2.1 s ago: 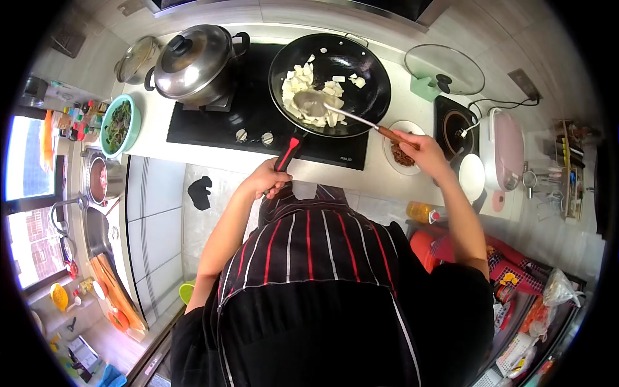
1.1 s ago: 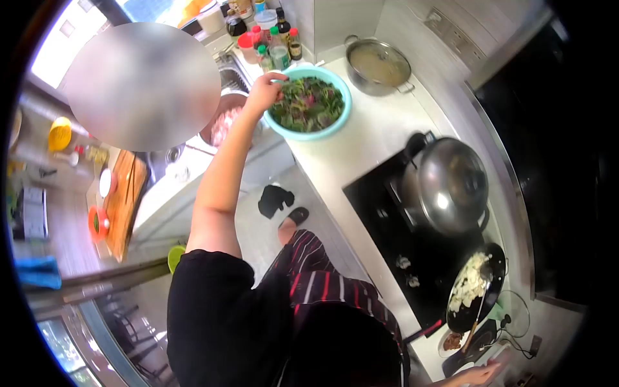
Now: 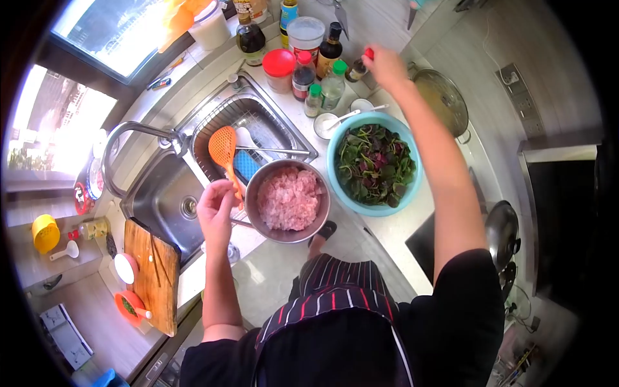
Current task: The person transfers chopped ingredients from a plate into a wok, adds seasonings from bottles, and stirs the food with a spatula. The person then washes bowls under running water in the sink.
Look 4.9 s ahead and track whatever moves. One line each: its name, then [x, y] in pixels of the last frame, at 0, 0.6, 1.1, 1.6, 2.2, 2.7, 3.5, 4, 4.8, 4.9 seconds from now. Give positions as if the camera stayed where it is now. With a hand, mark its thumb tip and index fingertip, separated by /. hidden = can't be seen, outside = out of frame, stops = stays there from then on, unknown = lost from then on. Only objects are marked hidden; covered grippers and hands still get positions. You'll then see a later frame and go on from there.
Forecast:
small sauce bottle with red flip cap: [360, 67] [440, 262] [455, 328] [495, 294] [503, 283] [512, 310] [457, 212] [356, 76] [354, 81] [354, 81]
left hand: [231, 191]/[231, 183] [431, 290]/[454, 266] [448, 341]/[459, 335] [493, 302]/[499, 295] [497, 297]/[506, 286] [501, 332]/[517, 317] [452, 241]/[470, 221] [295, 145]/[294, 121] [329, 143]/[324, 114] [328, 142]/[321, 112]
right hand: [364, 59]/[368, 54] [480, 290]/[486, 278] [476, 350]/[481, 340] [474, 376]/[477, 369] [470, 376]/[473, 372] [510, 346]/[523, 339] [478, 204]/[482, 197] [357, 64]/[362, 59] [348, 110]/[354, 103] [343, 118]/[348, 108]

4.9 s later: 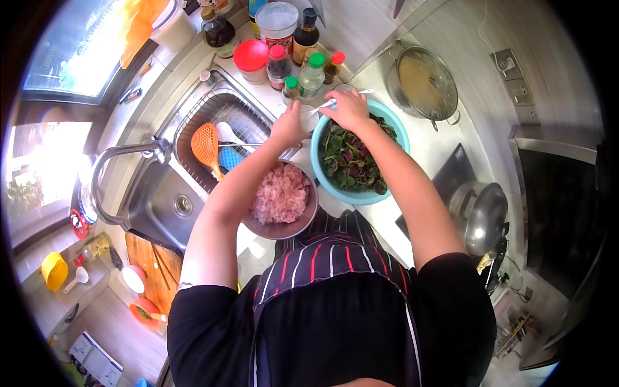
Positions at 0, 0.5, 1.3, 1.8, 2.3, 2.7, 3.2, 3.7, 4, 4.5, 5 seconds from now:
small cup of white seasoning: [308, 118] [304, 120] [353, 117] [501, 229] [504, 290] [502, 281] [499, 252] [294, 122] stops
white seasoning spoon: [322, 106] [319, 108] [375, 107] [508, 238] [507, 297] [503, 292] [506, 253] [310, 107] [313, 111] [313, 115] [311, 117]
white seasoning spoon: [364, 92] [364, 92] [364, 92] [364, 92] [364, 92] [364, 92] [364, 92] [364, 92] [352, 92] [351, 90] [381, 85]
left hand: [310, 134]/[300, 104] [307, 136]/[297, 104] [352, 140]/[356, 93] [489, 242]/[511, 219] [497, 298]/[510, 285] [498, 288]/[509, 276] [490, 267]/[509, 243] [294, 142]/[292, 102] [296, 138]/[296, 103] [297, 138]/[298, 102] [292, 133]/[287, 96]
right hand: [324, 110]/[329, 97] [370, 81]/[378, 79] [390, 109]/[377, 95] [520, 247]/[508, 244] [514, 305]/[509, 302] [510, 298]/[505, 295] [523, 259]/[519, 240] [370, 93]/[379, 81] [352, 84]/[351, 86] [364, 80]/[359, 85] [407, 77]/[397, 81]

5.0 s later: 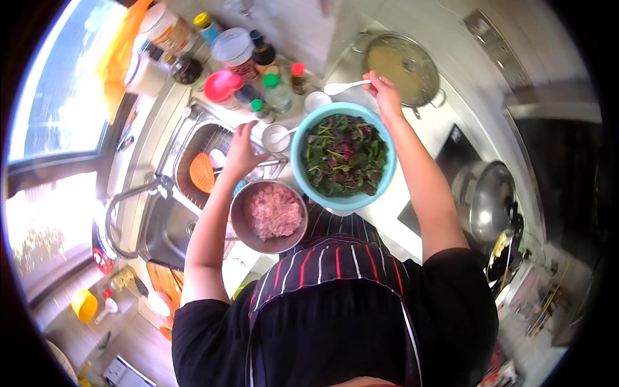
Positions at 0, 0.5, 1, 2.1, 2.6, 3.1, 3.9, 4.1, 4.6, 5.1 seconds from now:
white seasoning spoon: [344, 86] [528, 207] [513, 272] [320, 105] hidden hidden hidden hidden hidden hidden
dark sauce bottle with red-white label: [245, 92] [245, 92] [245, 92] [245, 92] [241, 98] [230, 134] [493, 265] [490, 258] [492, 257] [507, 261]
red bottle cap: [235, 82] [235, 82] [235, 82] [235, 82] [225, 83] [423, 232] [525, 345] [519, 348] [520, 340] [532, 305]
left hand: [268, 154]/[256, 121] [302, 134]/[293, 104] [366, 149]/[362, 125] [211, 182]/[204, 168] [219, 170]/[214, 155] [280, 122]/[221, 83] [492, 288]/[498, 277] [489, 279]/[494, 269] [494, 277]/[497, 268] [504, 285]/[514, 272]
right hand: [370, 72]/[362, 78] [547, 215]/[541, 210] [523, 269]/[519, 273] [328, 82]/[334, 71] [221, 90]/[225, 75] [252, 142]/[303, 128] [525, 349]/[529, 343] [519, 350]/[522, 345] [520, 343]/[523, 338] [529, 308]/[535, 304]

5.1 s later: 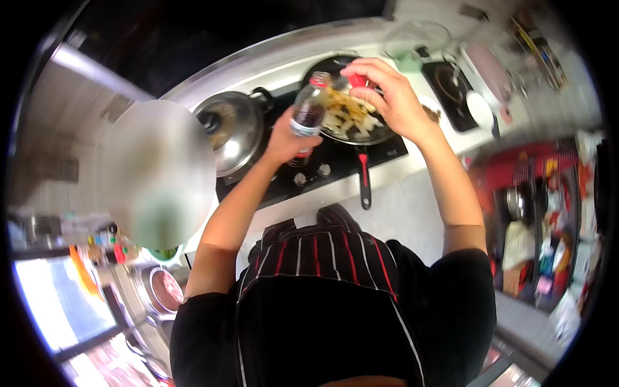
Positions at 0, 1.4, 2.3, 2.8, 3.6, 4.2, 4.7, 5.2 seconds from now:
metal spatula with wooden handle: hidden hidden [379, 92] [399, 115] [391, 97] [379, 106] [400, 83] [376, 121]
dark sauce bottle with red-white label: [306, 118] [129, 256] hidden hidden hidden hidden hidden hidden
left hand: [319, 141]/[311, 114] [133, 255]/[128, 256] [181, 251]/[171, 249] [379, 194]/[356, 172] [363, 196]/[346, 168] [360, 197]/[346, 169] stops
right hand: [354, 93]/[350, 72] [124, 227]/[127, 221] [418, 120]/[424, 100] [440, 134]/[430, 122] [425, 107]/[416, 97] [424, 119]/[412, 112] [434, 104]/[428, 94] [423, 137]/[411, 128]

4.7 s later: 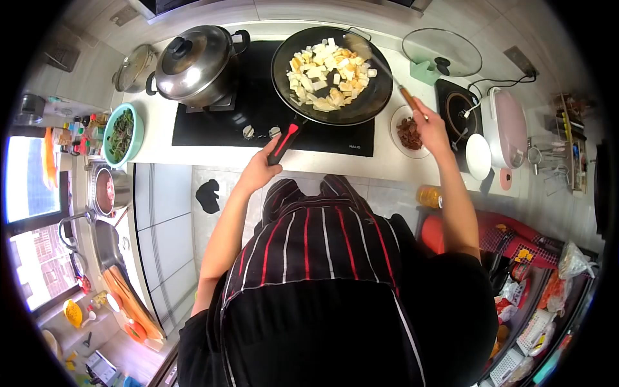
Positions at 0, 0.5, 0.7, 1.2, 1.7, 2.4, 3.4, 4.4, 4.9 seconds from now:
metal spatula with wooden handle: [389, 75] [336, 101] [354, 94] [347, 91] [375, 93] [347, 96] [400, 104] [360, 78] [366, 92]
right hand: [415, 112]/[415, 100] [379, 139]/[372, 125] [390, 121]/[388, 110] [389, 114]/[380, 99] [417, 115]/[410, 102] [395, 133]/[390, 121] [447, 131]/[439, 116] [395, 96]/[389, 95] [408, 117]/[405, 110]

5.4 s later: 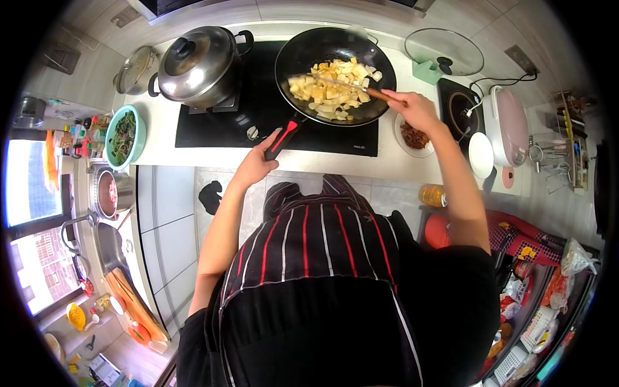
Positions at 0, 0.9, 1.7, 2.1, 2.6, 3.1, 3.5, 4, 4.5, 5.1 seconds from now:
metal spatula with wooden handle: [352, 87] [380, 79] [357, 109] [384, 61] [374, 110] [374, 110] [374, 110] [374, 110] hidden hidden
empty white plate: [481, 155] [481, 155] [481, 155] [481, 155] [481, 155] [478, 155] [495, 166] [180, 112] [93, 269] [80, 263]
left hand: [274, 165]/[279, 129] [278, 166]/[281, 132] [278, 167]/[281, 133] [278, 167]/[280, 133] [285, 172]/[290, 137] [284, 165]/[273, 147] [223, 231]/[218, 218] [158, 292]/[158, 281] [104, 279]/[107, 271] [93, 270]/[94, 267]
right hand: [392, 105]/[387, 95] [416, 98]/[411, 87] [407, 127]/[400, 122] [407, 87]/[406, 81] [429, 135]/[426, 126] [468, 164]/[466, 167] [488, 181]/[487, 182] [208, 148]/[215, 134] [98, 246]/[97, 242] [89, 213]/[90, 212]

